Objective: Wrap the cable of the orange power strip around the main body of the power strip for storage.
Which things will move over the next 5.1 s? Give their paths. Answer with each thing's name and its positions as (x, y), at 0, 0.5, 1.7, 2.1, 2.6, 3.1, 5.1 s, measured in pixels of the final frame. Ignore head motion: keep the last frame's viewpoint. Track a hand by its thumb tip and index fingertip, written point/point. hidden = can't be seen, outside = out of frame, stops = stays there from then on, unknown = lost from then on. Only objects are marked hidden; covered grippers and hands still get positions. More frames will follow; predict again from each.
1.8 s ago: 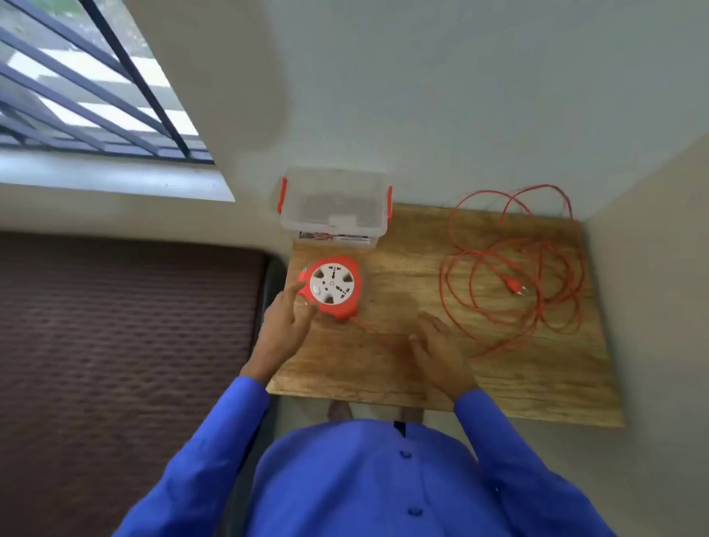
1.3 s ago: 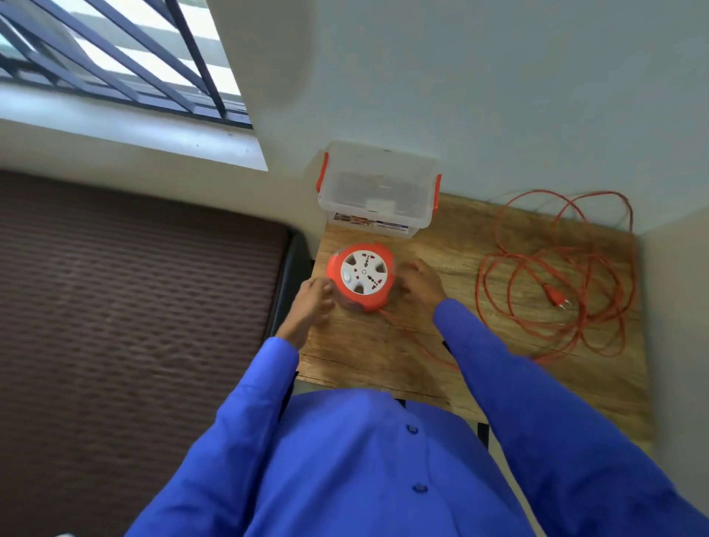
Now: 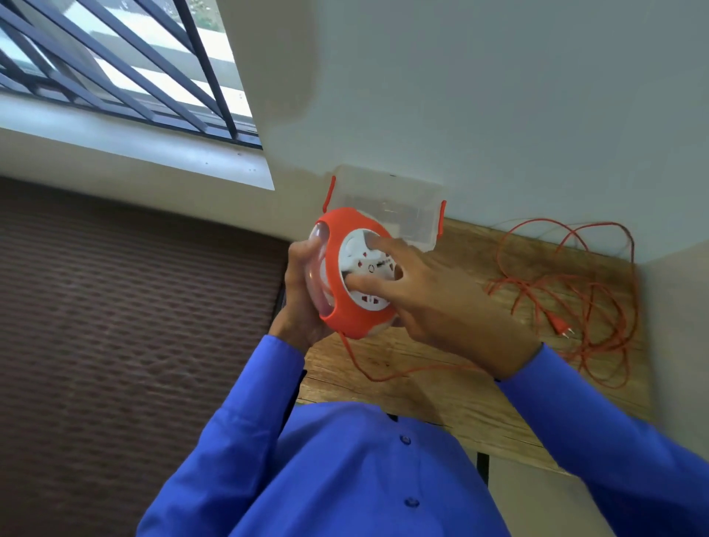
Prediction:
orange power strip reel with cable: (349, 264) (362, 288) (390, 312) (373, 286) (403, 315) (402, 279) (396, 263)

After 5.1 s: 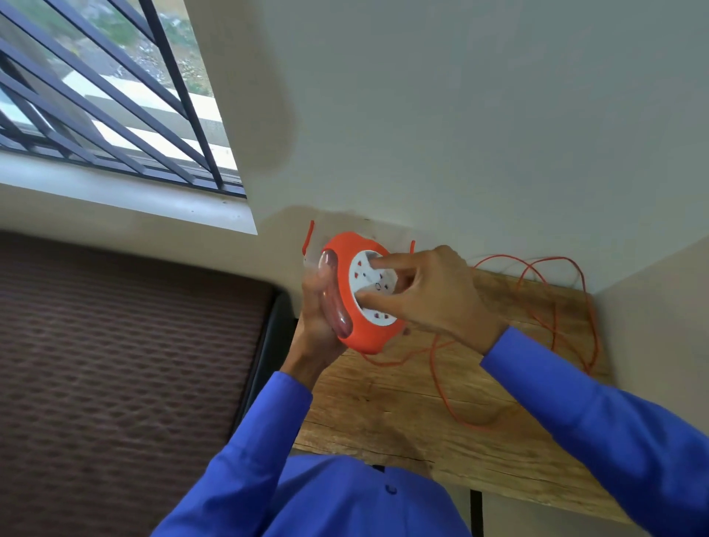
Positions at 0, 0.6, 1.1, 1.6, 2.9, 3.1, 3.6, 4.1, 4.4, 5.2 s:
orange power strip reel with cable: (362, 292) (355, 292) (378, 300) (368, 294) (378, 297) (383, 306) (383, 287) (372, 311) (377, 325) (371, 301)
right hand: (355, 291)/(364, 262) (372, 321)/(368, 323) (378, 306)/(378, 269) (407, 325)/(395, 320) (428, 318)/(396, 315) (433, 314)/(392, 318) (404, 261)/(409, 305) (427, 324)/(389, 330) (422, 334)/(385, 334) (392, 336)/(385, 339)

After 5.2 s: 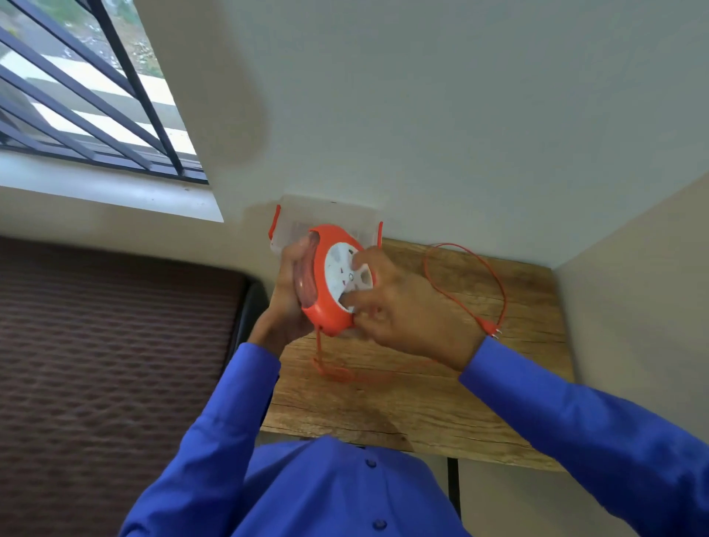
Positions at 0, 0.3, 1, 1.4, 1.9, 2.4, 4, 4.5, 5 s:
orange power strip reel with cable: (333, 279) (349, 306) (345, 274) (343, 298) (354, 311) (364, 279) hidden (345, 277) (328, 270)
left hand: (324, 241)/(363, 256) (339, 255)/(368, 276) (347, 253)/(371, 249) (302, 297)/(304, 308) (353, 262)/(384, 291) (384, 325)/(361, 218) unknown
right hand: (355, 312)/(349, 315) (382, 317)/(344, 314) (366, 283)/(384, 312) (375, 337)/(370, 324) (375, 329)/(352, 303) (373, 269)/(391, 299) unknown

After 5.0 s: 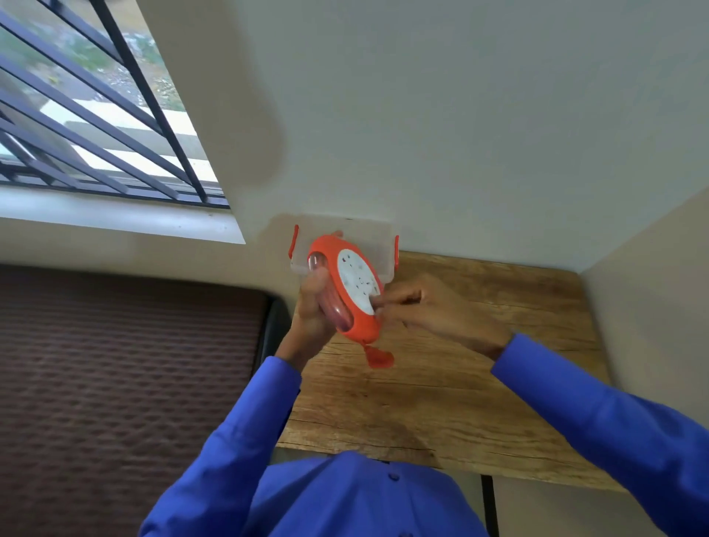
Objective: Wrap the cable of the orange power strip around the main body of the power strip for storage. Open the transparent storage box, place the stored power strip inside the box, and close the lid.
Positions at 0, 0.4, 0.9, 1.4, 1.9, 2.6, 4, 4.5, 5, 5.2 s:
orange power strip reel with cable: (347, 288) (376, 302) (407, 313) (432, 323) (427, 318) (427, 318) (424, 324) (375, 242) (373, 260) (374, 258)
transparent box lid: (346, 238) (346, 238) (346, 238) (346, 238) (355, 239) (362, 243) (311, 219) (238, 262) (329, 232) (371, 246)
transparent storage box with orange latches: (346, 252) (346, 252) (346, 252) (346, 252) (354, 249) (363, 246) (375, 227) stops
left hand: (339, 266)/(356, 251) (388, 305)/(362, 264) (423, 357)/(390, 282) (334, 287)/(329, 283) (298, 235)/(302, 252) (300, 240)/(306, 248) (297, 249)/(307, 253) (290, 253)/(300, 258) (300, 249)/(314, 256) (315, 236)/(316, 244)
right hand: (374, 309)/(367, 312) (381, 270)/(399, 314) (398, 305)/(407, 313) (424, 332)/(435, 323) (397, 248)/(395, 250) (399, 250)/(393, 255) (426, 317)/(436, 313) (389, 248)/(392, 245) (401, 261)/(402, 270) (434, 222)/(423, 236)

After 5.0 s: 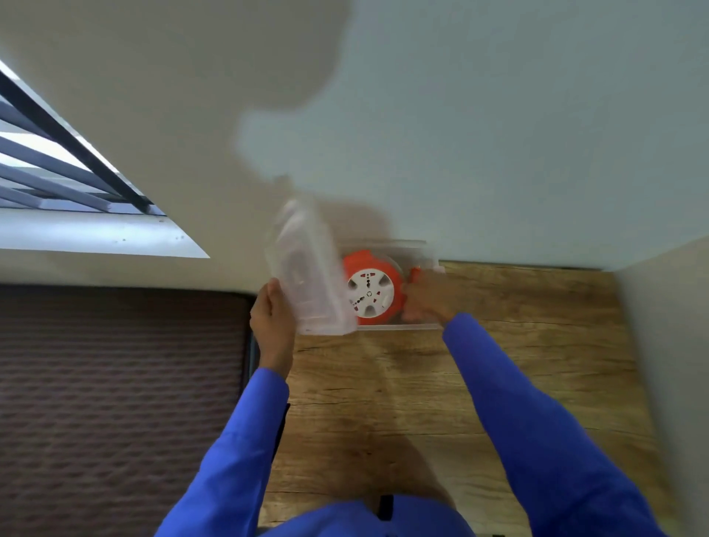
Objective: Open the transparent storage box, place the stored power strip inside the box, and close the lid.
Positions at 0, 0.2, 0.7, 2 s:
transparent box lid: (310, 269) (368, 283) (384, 280) (349, 275)
transparent storage box with orange latches: (377, 287) (377, 287) (387, 286) (349, 281)
left hand: (274, 287)/(294, 292) (292, 268)/(296, 273) (328, 276)/(318, 274) (297, 272)/(283, 261)
right hand: (406, 286)/(407, 295) (452, 251)/(435, 263) (443, 275)/(447, 293) (410, 283)/(409, 288)

